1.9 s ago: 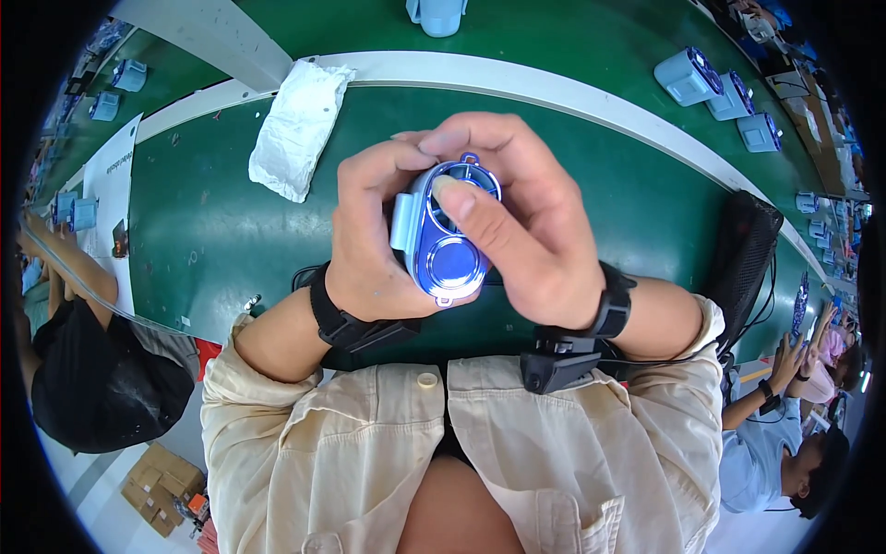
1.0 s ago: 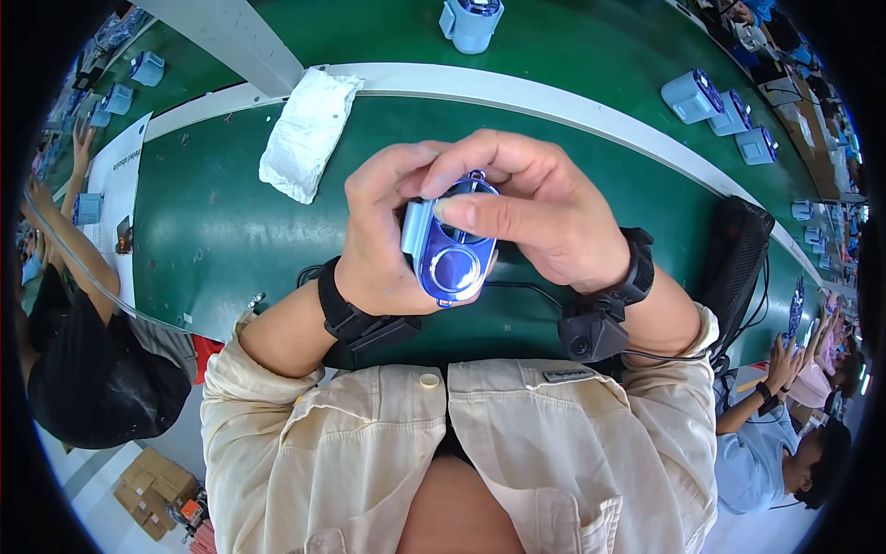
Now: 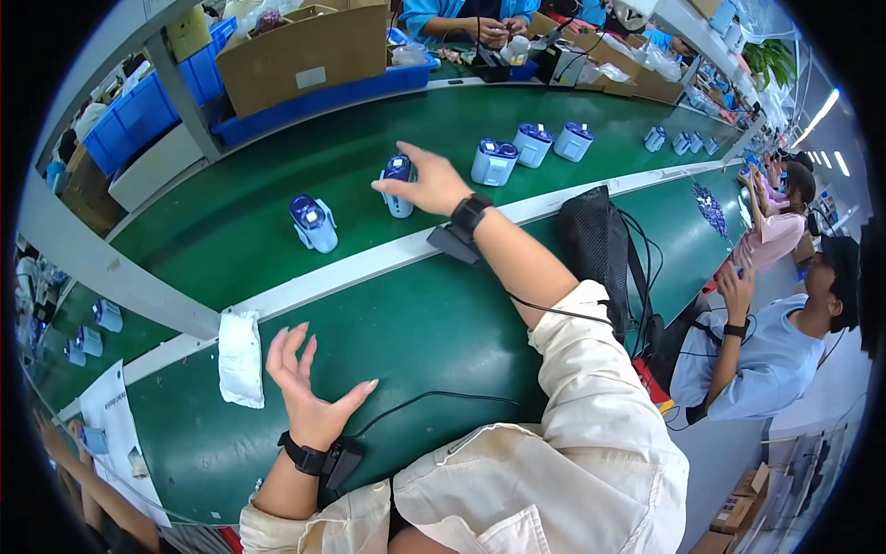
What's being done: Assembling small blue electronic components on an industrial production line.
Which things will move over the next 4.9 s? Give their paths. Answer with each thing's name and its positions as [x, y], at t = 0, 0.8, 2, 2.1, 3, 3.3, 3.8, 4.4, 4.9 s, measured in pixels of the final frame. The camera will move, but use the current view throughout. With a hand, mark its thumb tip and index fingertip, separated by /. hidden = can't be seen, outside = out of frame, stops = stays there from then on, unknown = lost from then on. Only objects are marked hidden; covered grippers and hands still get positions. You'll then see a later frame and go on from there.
light blue device with purple top: [397, 186] [409, 204] stops
light blue device with purple top: [573, 141] hidden [565, 124] [539, 147] [383, 330] [372, 405] [363, 399] [364, 391] [354, 386]
light blue device with purple top: [533, 144] [533, 144] [525, 137] [499, 165] [280, 348] stops
left hand: [370, 385]/[285, 329] [357, 380]/[277, 330] [353, 375]/[274, 328] [352, 376]/[272, 328] [305, 357]/[247, 328] [391, 449]/[357, 357] [379, 419]/[324, 347] [364, 395]/[311, 350] [352, 388]/[297, 346]
right hand: [391, 175]/[413, 137] [547, 153]/[564, 128] [555, 165]/[561, 129] [530, 188]/[528, 142] [396, 345]/[341, 339] [377, 418]/[317, 395] [362, 388]/[344, 377] [350, 364]/[337, 356] [354, 367]/[336, 354]

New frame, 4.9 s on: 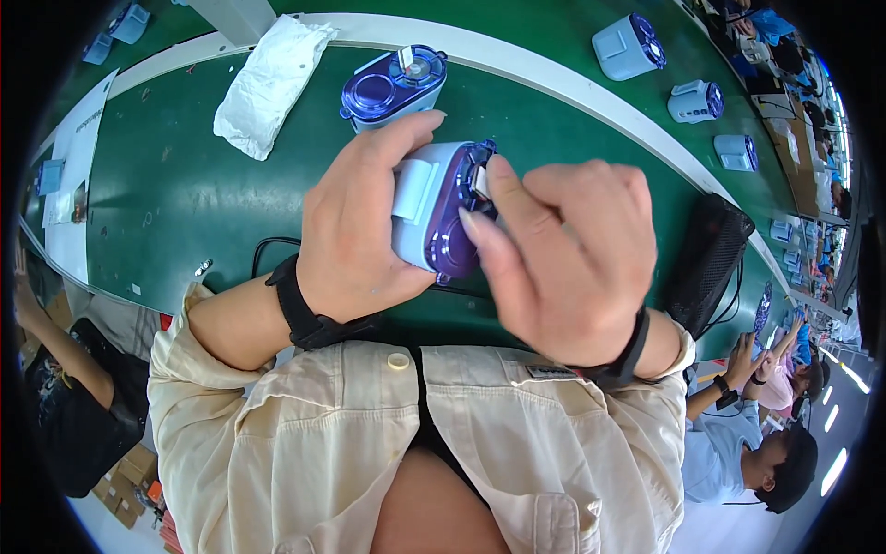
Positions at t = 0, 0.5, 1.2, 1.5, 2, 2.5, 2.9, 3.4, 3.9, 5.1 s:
light blue device with purple top: [443, 211] [444, 239] [434, 219] [434, 211] [436, 201] [435, 209] [442, 234] [437, 239] [439, 234] [621, 37]
left hand: [454, 220]/[434, 114] [466, 264]/[452, 142] [463, 240]/[433, 117] [455, 223]/[426, 119] [447, 231]/[427, 113] [455, 224]/[431, 109] [458, 253]/[460, 136] [458, 253]/[433, 127] [455, 257]/[430, 123] [419, 144]/[323, 33]
right hand: [507, 206]/[507, 173] [499, 220]/[483, 196] [476, 219]/[480, 171] [474, 171]/[467, 133] [463, 176]/[409, 151] [464, 179]/[402, 157] [468, 222]/[404, 192] [465, 223]/[393, 184] [491, 202]/[399, 175] [593, 31]/[653, 20]

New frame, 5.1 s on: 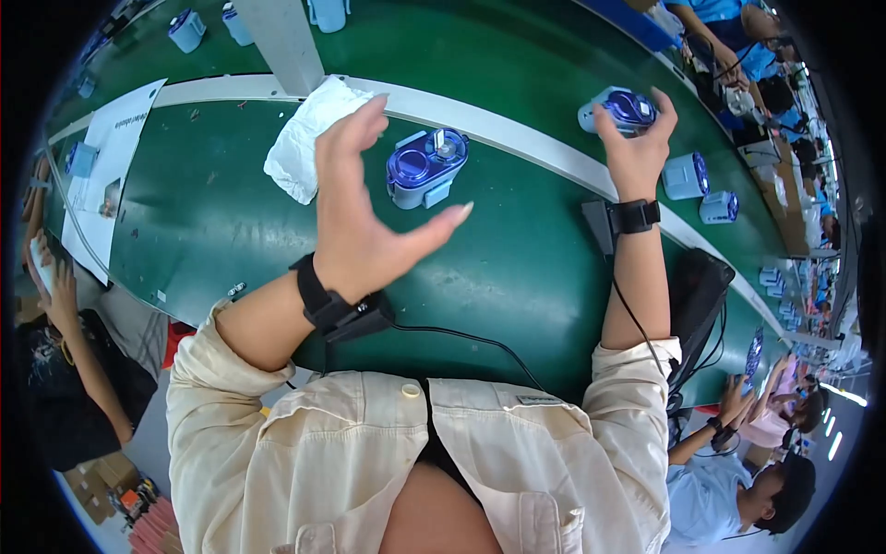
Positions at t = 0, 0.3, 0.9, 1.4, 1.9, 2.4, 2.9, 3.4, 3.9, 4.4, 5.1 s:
light blue device with purple top: [617, 112] [622, 117] [622, 146] stops
light blue device with purple top: [426, 168] [434, 167] [457, 270] [448, 230] [449, 221] [447, 216] [443, 212] [445, 215] [443, 218] [430, 210] [438, 243]
left hand: [449, 206]/[387, 102] [450, 207]/[436, 136] [466, 316]/[487, 236] [460, 240]/[438, 176] [455, 231]/[432, 168] [455, 231]/[431, 166] [446, 225]/[423, 158] [440, 221]/[424, 161] [449, 228]/[425, 164] [439, 230]/[413, 162] [458, 253]/[434, 185]
right hand: [594, 109]/[646, 94] [605, 110]/[655, 97] [496, 254]/[496, 237] [484, 205]/[497, 200] [486, 201]/[492, 195] [479, 192]/[488, 186] [490, 201]/[485, 185] [485, 212]/[485, 190] [479, 212]/[474, 186] [484, 200]/[481, 170] [459, 225]/[427, 190]

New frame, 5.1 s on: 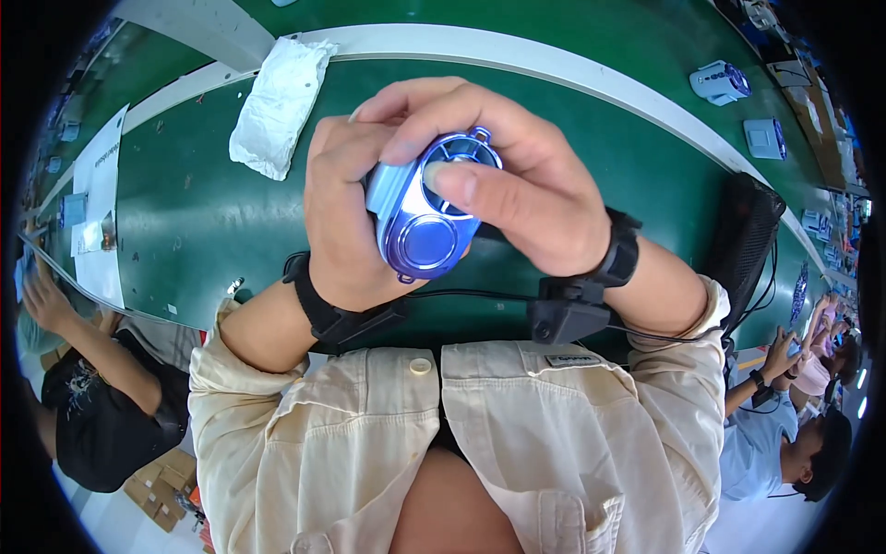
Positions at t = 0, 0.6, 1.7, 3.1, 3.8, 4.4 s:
light blue device with purple top: [428, 205] [452, 196] [442, 219] [419, 191] [609, 10] [650, 10]
left hand: [463, 206]/[406, 135] [470, 248]/[424, 117] [479, 262]/[453, 157] [479, 253]/[438, 130] [490, 197]/[390, 53] [470, 161]/[366, 55]
right hand: [441, 186]/[392, 146] [451, 142]/[386, 128] [436, 216]/[367, 121] [424, 189]/[373, 95] [591, 4]/outside [517, 20]/outside

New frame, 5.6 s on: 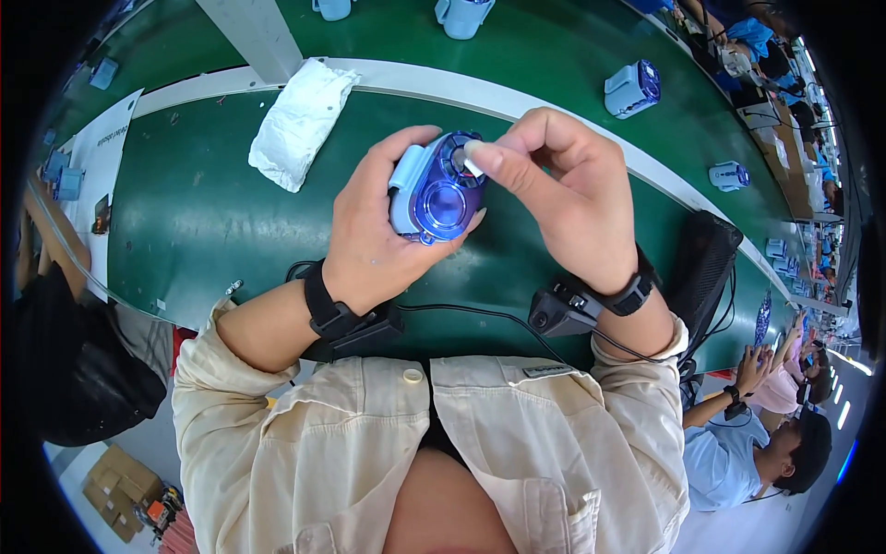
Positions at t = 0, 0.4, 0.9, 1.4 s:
light blue device with purple top: [438, 187] [438, 195] [448, 209] [442, 211]
left hand: [468, 222]/[429, 129] [473, 224]/[435, 139] [474, 233]/[442, 150] [470, 230]/[434, 149]
right hand: [479, 162]/[493, 168] [473, 166]/[483, 164] [473, 157]/[411, 142] [471, 153]/[402, 138]

